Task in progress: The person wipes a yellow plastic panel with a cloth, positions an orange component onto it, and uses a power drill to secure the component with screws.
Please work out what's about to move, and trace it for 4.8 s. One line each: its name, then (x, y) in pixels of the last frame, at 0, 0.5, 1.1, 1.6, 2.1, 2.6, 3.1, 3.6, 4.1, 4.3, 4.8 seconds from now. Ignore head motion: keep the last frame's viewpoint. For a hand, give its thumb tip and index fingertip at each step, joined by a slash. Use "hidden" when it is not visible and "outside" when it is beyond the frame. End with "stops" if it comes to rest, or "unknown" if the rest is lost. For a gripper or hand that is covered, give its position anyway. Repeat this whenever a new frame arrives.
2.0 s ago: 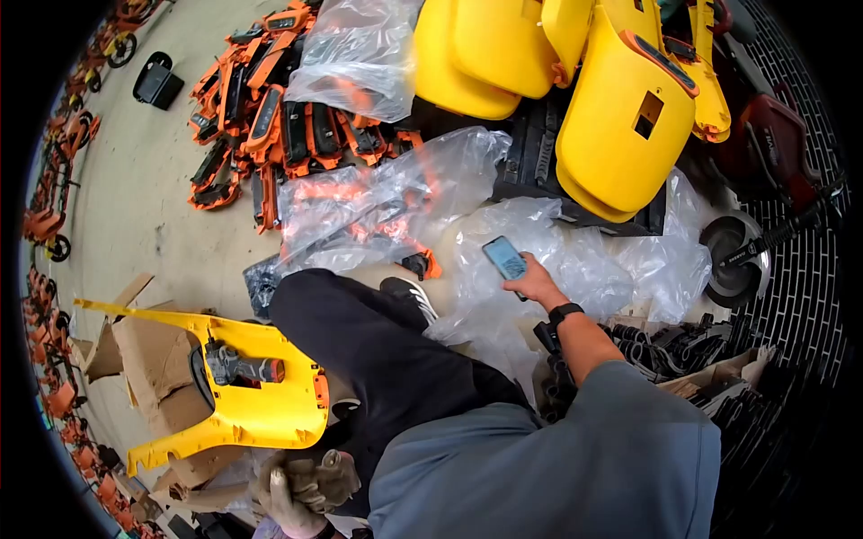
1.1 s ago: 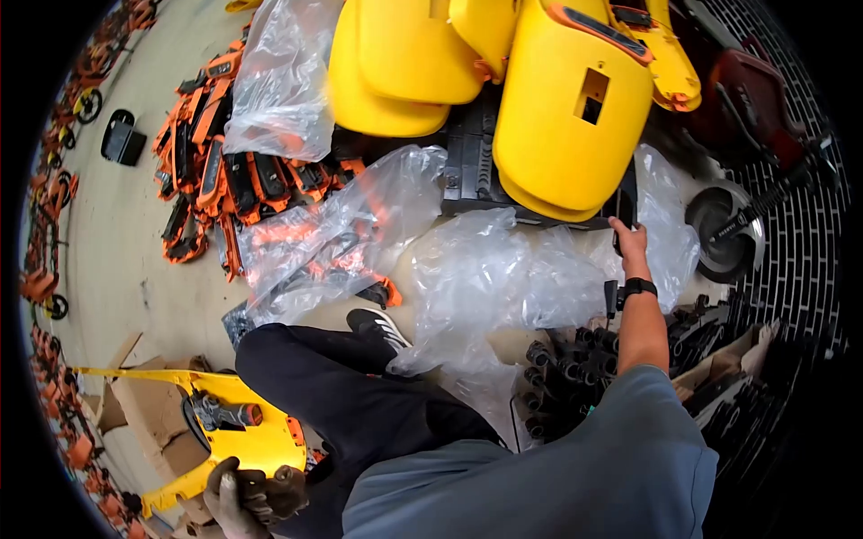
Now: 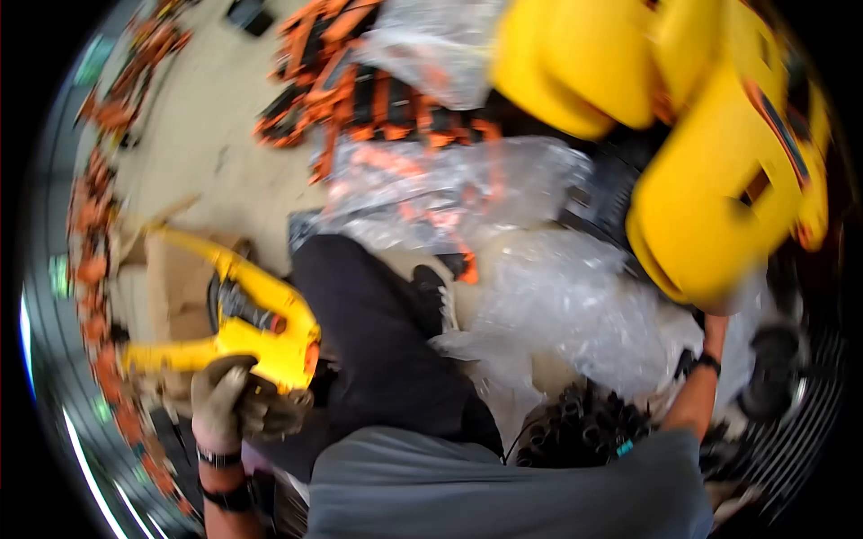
gray work glove with pink cuff: (276, 408) (269, 420) (226, 434) (239, 452) (225, 400) (218, 402) (230, 398) (260, 417) (263, 429) (262, 430) (238, 422)
left hand: (238, 364)/(250, 358) (234, 393)/(250, 386) (191, 419)/(203, 405) (210, 458)/(215, 444) (243, 473)/(246, 466) (231, 432)/(229, 401) (257, 430)/(246, 401) (249, 429)/(249, 411) (249, 427)/(253, 413) (246, 421)/(251, 415) (245, 441)/(249, 436)
right hand: (699, 292)/(730, 281) (631, 336)/(635, 337) (270, 395)/(264, 357) (239, 428)/(243, 422) (225, 400)/(219, 400) (234, 418)/(221, 407) (246, 421)/(233, 416) (257, 399)/(256, 398) (257, 413)/(258, 411) (256, 415)/(258, 416) (231, 412)/(234, 408)

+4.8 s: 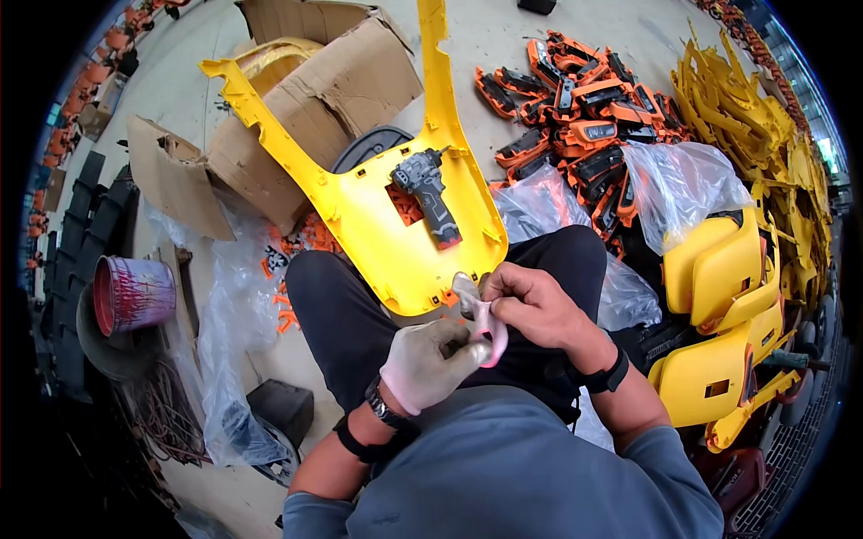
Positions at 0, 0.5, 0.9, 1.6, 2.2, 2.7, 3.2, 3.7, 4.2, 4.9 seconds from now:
gray work glove with pink cuff: (481, 321) (460, 310) (482, 284) (463, 288) (372, 191) (416, 119) (435, 158) (454, 171) (438, 172) (452, 144)
left hand: (480, 348)/(473, 343) (472, 341)/(477, 336) (477, 345)/(472, 344) (497, 333)/(483, 333) (331, 164)/(352, 179) (410, 128)/(411, 124) (446, 184)/(448, 180) (455, 196)/(454, 195) (441, 189)/(439, 192) (442, 190)/(436, 193)
right hand: (499, 307)/(490, 303) (481, 360)/(475, 353) (478, 307)/(471, 288) (474, 305)/(441, 280) (532, 138)/(528, 136) (491, 97)/(479, 99) (453, 175)/(447, 179) (467, 169)/(461, 163) (450, 166)/(446, 170) (449, 170)/(448, 151)

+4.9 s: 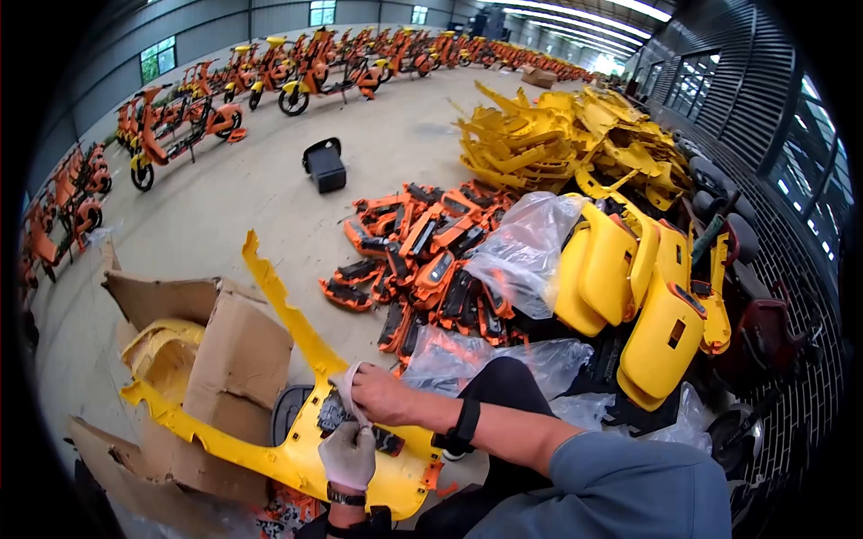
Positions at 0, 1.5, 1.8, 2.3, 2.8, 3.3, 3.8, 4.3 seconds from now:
gray work glove with pink cuff: (348, 391) (340, 397) (347, 402) (354, 397) (379, 402) hidden hidden hidden
left hand: (365, 429)/(363, 433) (387, 432)/(387, 434) (397, 439)/(396, 442) (423, 452)/(415, 451) (452, 459)/(447, 455) (346, 434)/(343, 435) stops
right hand: (358, 408)/(348, 395) (332, 391)/(313, 385) (329, 397)/(315, 407) (330, 395)/(309, 400) (350, 391)/(331, 401) (384, 367)/(380, 367) (368, 393)/(368, 394) (367, 391)/(366, 392)

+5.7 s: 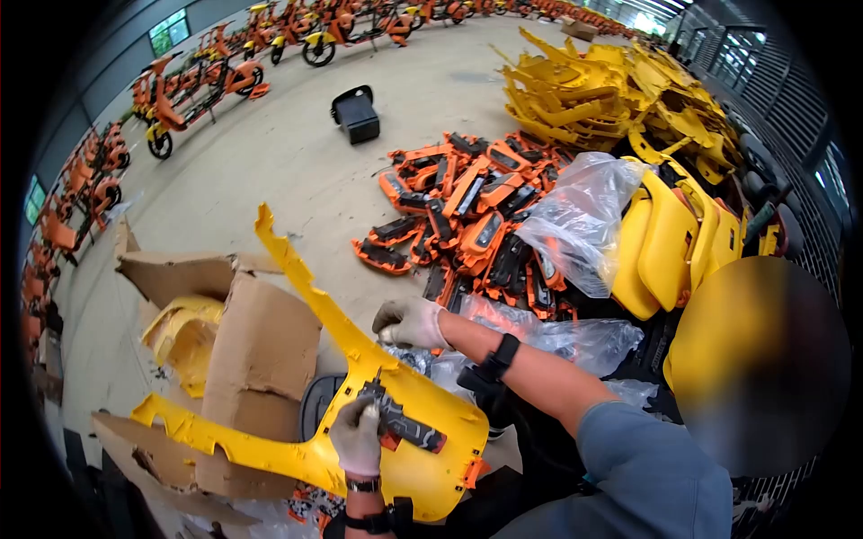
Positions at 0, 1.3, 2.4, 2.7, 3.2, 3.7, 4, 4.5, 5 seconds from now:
left hand: (372, 407)/(372, 400) (372, 399)/(376, 393) (383, 406)/(371, 394) (378, 406)/(369, 393) (376, 396)/(368, 383) (372, 403)/(367, 397) (370, 403)/(367, 398) (367, 402)/(363, 392) (362, 401)/(356, 390)
right hand: (385, 337)/(379, 332) (385, 399)/(375, 392) (379, 390)/(370, 384) (380, 392)/(370, 384) (376, 394)/(369, 387) (389, 411)/(367, 400) (384, 402)/(367, 396) (377, 396)/(360, 381) (376, 395)/(367, 385)

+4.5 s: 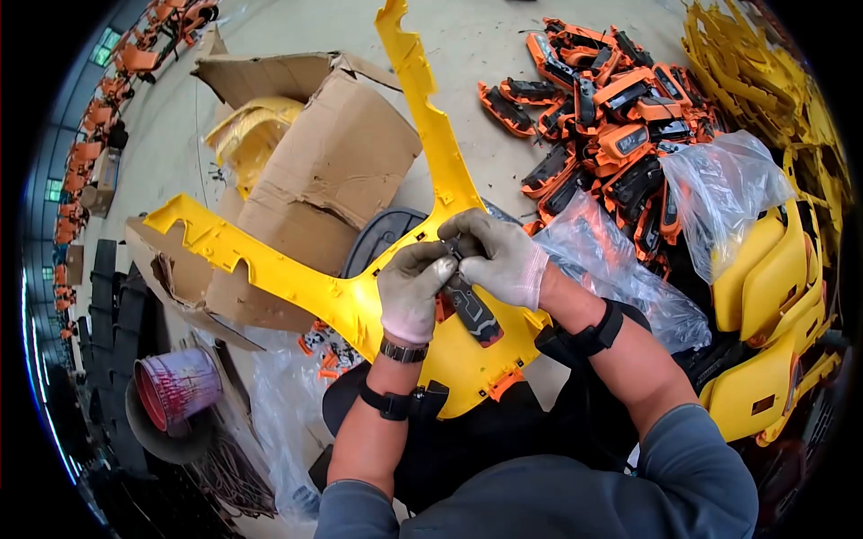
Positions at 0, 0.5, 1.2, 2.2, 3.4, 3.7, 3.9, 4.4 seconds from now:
small black clip: (452, 251) (451, 251) (425, 235) (429, 206) (438, 204) stops
left hand: (446, 264)/(445, 249) (439, 260)/(438, 243) (420, 242)/(421, 230) (421, 202)/(424, 194) (433, 203)/(434, 200) stops
right hand: (465, 262)/(450, 235) (462, 259)/(454, 242) (499, 208)/(498, 205) (478, 191)/(474, 191) (477, 194)/(472, 194) (475, 194)/(476, 195) (472, 197)/(471, 197) (469, 195)/(468, 196)

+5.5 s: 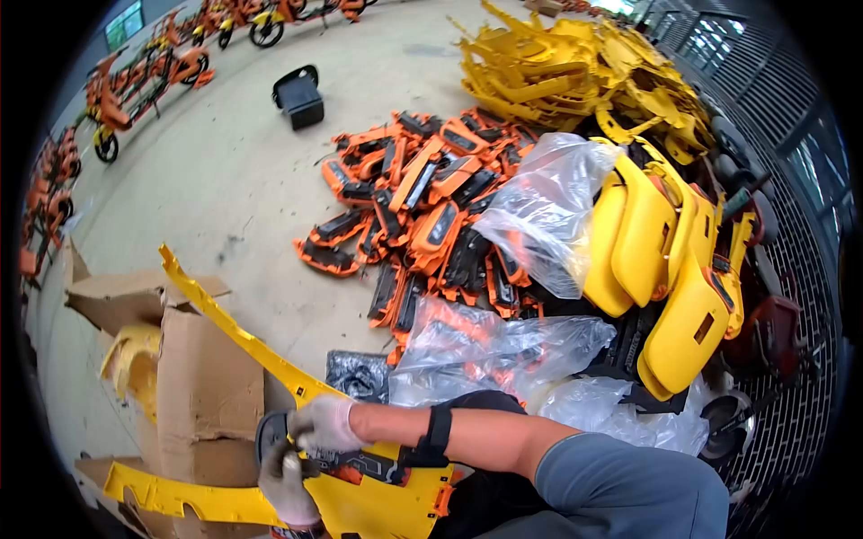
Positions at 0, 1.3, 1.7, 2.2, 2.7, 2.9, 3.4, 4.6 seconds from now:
yellow U-shaped plastic panel: (347, 485) (307, 523) (304, 531) (301, 537) (303, 534) (303, 535) (307, 530) (325, 501)
left hand: (288, 451)/(287, 441) (212, 496)/(210, 492) (213, 496)/(215, 492) (212, 496)/(213, 490) (212, 494)/(213, 489) (211, 495)/(213, 489) (217, 492)/(218, 484) (229, 486)/(232, 483)
right hand: (305, 445)/(297, 437) (274, 486)/(273, 481) (271, 490)/(272, 484) (271, 484)/(271, 479) (272, 485)/(270, 480) (270, 486)/(268, 478) (265, 491)/(260, 483) (279, 493)/(274, 484)

